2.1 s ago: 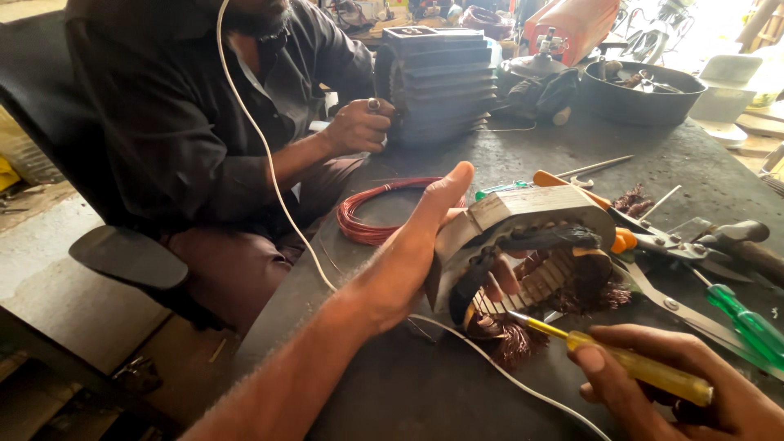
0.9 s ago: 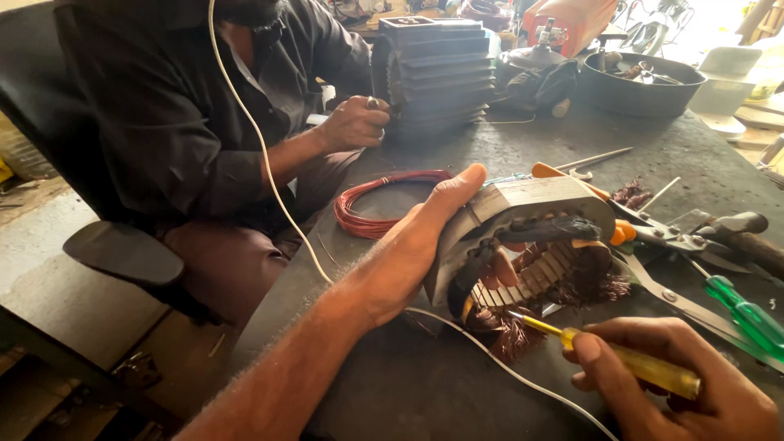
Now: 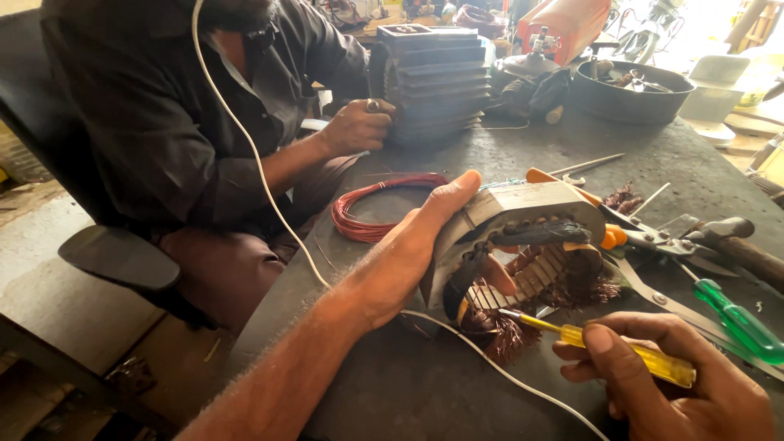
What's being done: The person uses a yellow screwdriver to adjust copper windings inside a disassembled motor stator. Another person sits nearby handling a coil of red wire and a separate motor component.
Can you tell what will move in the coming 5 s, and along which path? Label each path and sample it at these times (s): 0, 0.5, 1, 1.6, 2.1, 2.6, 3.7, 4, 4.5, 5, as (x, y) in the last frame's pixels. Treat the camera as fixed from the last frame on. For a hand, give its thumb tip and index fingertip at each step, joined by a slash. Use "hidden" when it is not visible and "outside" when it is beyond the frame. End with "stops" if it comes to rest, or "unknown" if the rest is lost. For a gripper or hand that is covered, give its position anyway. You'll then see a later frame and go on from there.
yellow screwdriver: (598, 343) (599, 341) (611, 342) (599, 346) (609, 347) (595, 344) (616, 348) (597, 351) (598, 350) (609, 347)
right hand: (597, 329)/(610, 330) (605, 329)/(610, 331) (615, 331)/(618, 327) (600, 335)/(606, 336) (609, 334)/(609, 332) (600, 331)/(599, 329) (618, 332)/(609, 326) (599, 341)/(595, 334) (601, 341)/(597, 334) (608, 335)/(601, 328)

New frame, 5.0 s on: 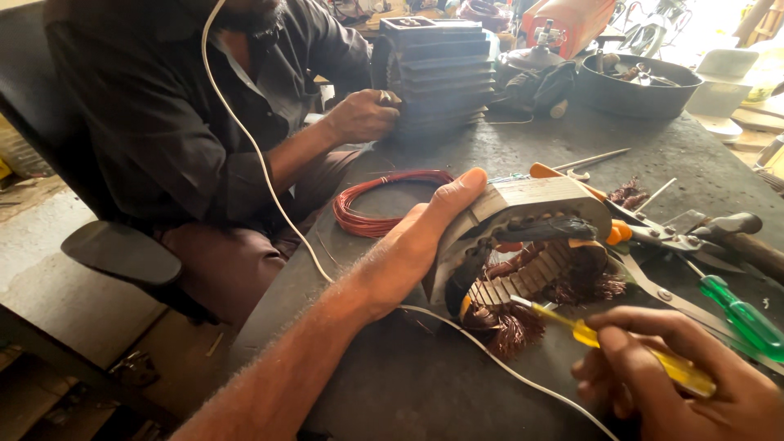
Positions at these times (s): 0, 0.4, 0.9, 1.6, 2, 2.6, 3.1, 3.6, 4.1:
yellow screwdriver: (614, 344) (594, 356) (596, 359) (587, 353) (592, 328) (619, 351) (628, 352) (613, 350) (599, 339)
left hand: (464, 177)/(505, 225) (463, 176)/(508, 224) (463, 177)/(504, 224) (463, 177)/(508, 226) (466, 175)/(500, 251) (469, 179)/(529, 237) (471, 179)/(527, 231) (462, 182)/(487, 199) (465, 256)/(456, 254)
right hand: (613, 332)/(606, 325) (586, 348)/(585, 335) (581, 356)/(586, 338) (569, 353)/(573, 325) (574, 347)/(580, 305) (590, 354)/(599, 322) (597, 352)/(609, 322) (586, 353)/(596, 317) (578, 352)/(577, 312)

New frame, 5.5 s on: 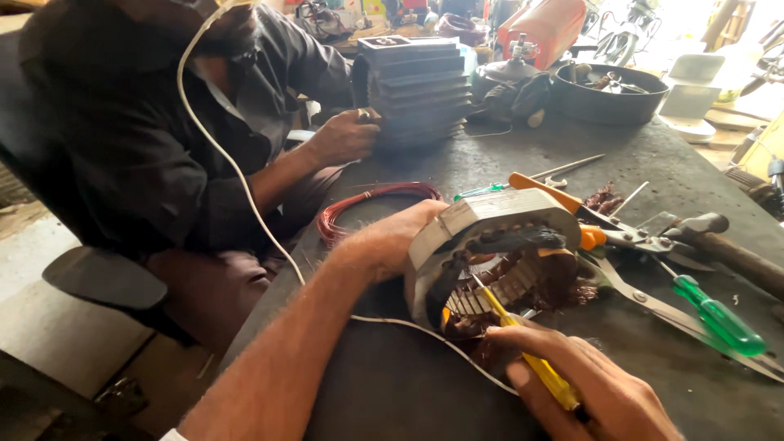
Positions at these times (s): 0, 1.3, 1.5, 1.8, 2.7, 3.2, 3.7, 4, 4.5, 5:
yellow screwdriver: (524, 343) (526, 341) (525, 339) (529, 339) (590, 333) (576, 328) (583, 334) stops
left hand: (476, 253)/(490, 245) (484, 227)/(500, 223) (478, 194)/(506, 220) (418, 130)/(449, 127) (471, 183)/(488, 241) (473, 180)/(497, 232) (477, 185)/(506, 213) (477, 184)/(508, 208) (474, 185)/(512, 200) (475, 182)/(509, 200)
right hand: (513, 371)/(504, 331) (512, 366)/(502, 329) (514, 366)/(506, 330) (516, 365)/(507, 328) (583, 319)/(591, 313) (566, 316)/(579, 320) (567, 319)/(588, 316) (564, 321)/(580, 320) stops

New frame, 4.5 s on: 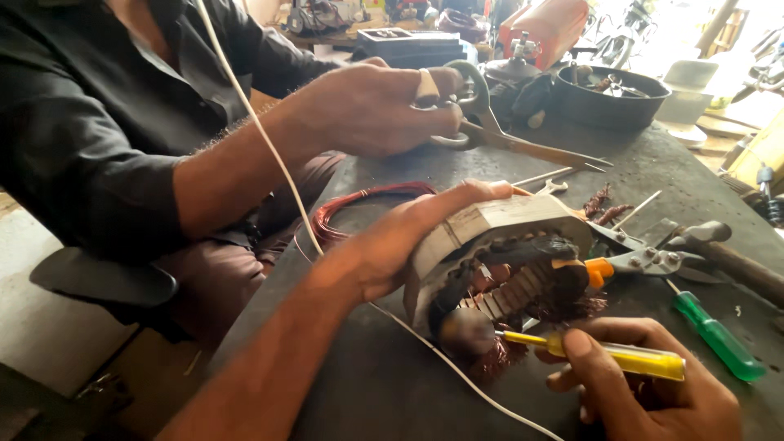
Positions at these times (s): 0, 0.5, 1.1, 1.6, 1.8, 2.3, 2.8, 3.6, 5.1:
left hand: (486, 188)/(523, 204) (486, 185)/(520, 204) (487, 182)/(528, 219) (485, 183)/(522, 212) (485, 182)/(516, 249) (489, 184)/(526, 264) (484, 187)/(522, 246) (481, 187)/(514, 234) (479, 186)/(511, 236)
right hand: (576, 333)/(588, 332) (577, 333)/(585, 331) (598, 332)/(594, 322) (582, 335)/(583, 331) (579, 333)/(583, 327) (579, 335)/(581, 328) (585, 346)/(591, 337) (576, 357)/(582, 342) (580, 369)/(583, 345)

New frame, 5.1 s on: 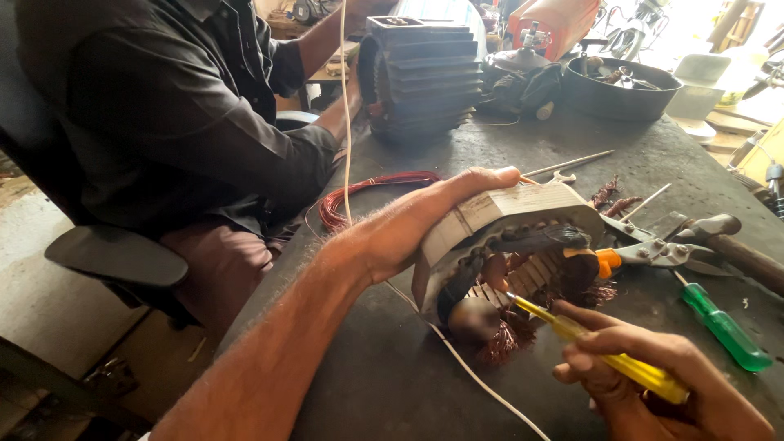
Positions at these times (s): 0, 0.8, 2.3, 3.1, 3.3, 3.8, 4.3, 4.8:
yellow screwdriver: (598, 344) (595, 334) (592, 346) (572, 327) (570, 317) (566, 329) (568, 326) (580, 322)
left hand: (493, 173)/(522, 225) (501, 170)/(522, 212) (496, 156)/(518, 211) (498, 164)/(505, 242) (494, 154)/(505, 227) (495, 156)/(512, 214) (494, 159)/(519, 203) (479, 150)/(511, 176)
right hand: (589, 358)/(593, 336) (576, 338)/(584, 309) (583, 340)/(625, 322) (562, 331)/(575, 317) (564, 324)/(570, 306) (562, 316)/(570, 311) (569, 319)/(568, 305) (581, 323)/(582, 302)

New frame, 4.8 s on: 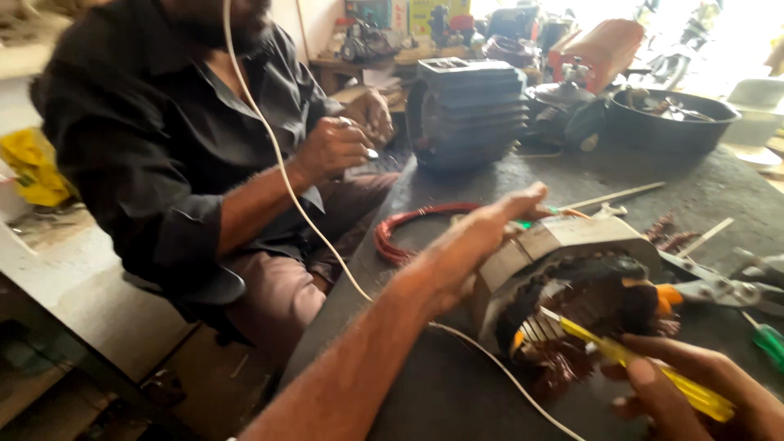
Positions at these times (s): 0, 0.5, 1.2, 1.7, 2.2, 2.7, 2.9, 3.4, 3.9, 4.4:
yellow screwdriver: (637, 363) (662, 384) (666, 387) (662, 389) (663, 385) (661, 392) (661, 390) (660, 390) (650, 373) (666, 367)
left hand: (533, 188)/(561, 211) (541, 187)/(572, 215) (545, 203)/(568, 245) (548, 203)/(568, 250) (549, 206)/(569, 273) (546, 206)/(568, 263) (547, 206)/(568, 264) (547, 207)/(568, 263) (544, 208)/(566, 251) (546, 209)/(567, 253)
right hand: (639, 364)/(639, 342) (656, 365)/(668, 373) (668, 366)/(669, 378) (666, 365)/(665, 376) (673, 362)/(672, 373) (662, 366)/(665, 378) (658, 367)/(663, 378) (661, 367)/(661, 376) (648, 366)/(652, 361) (665, 366)/(670, 355)

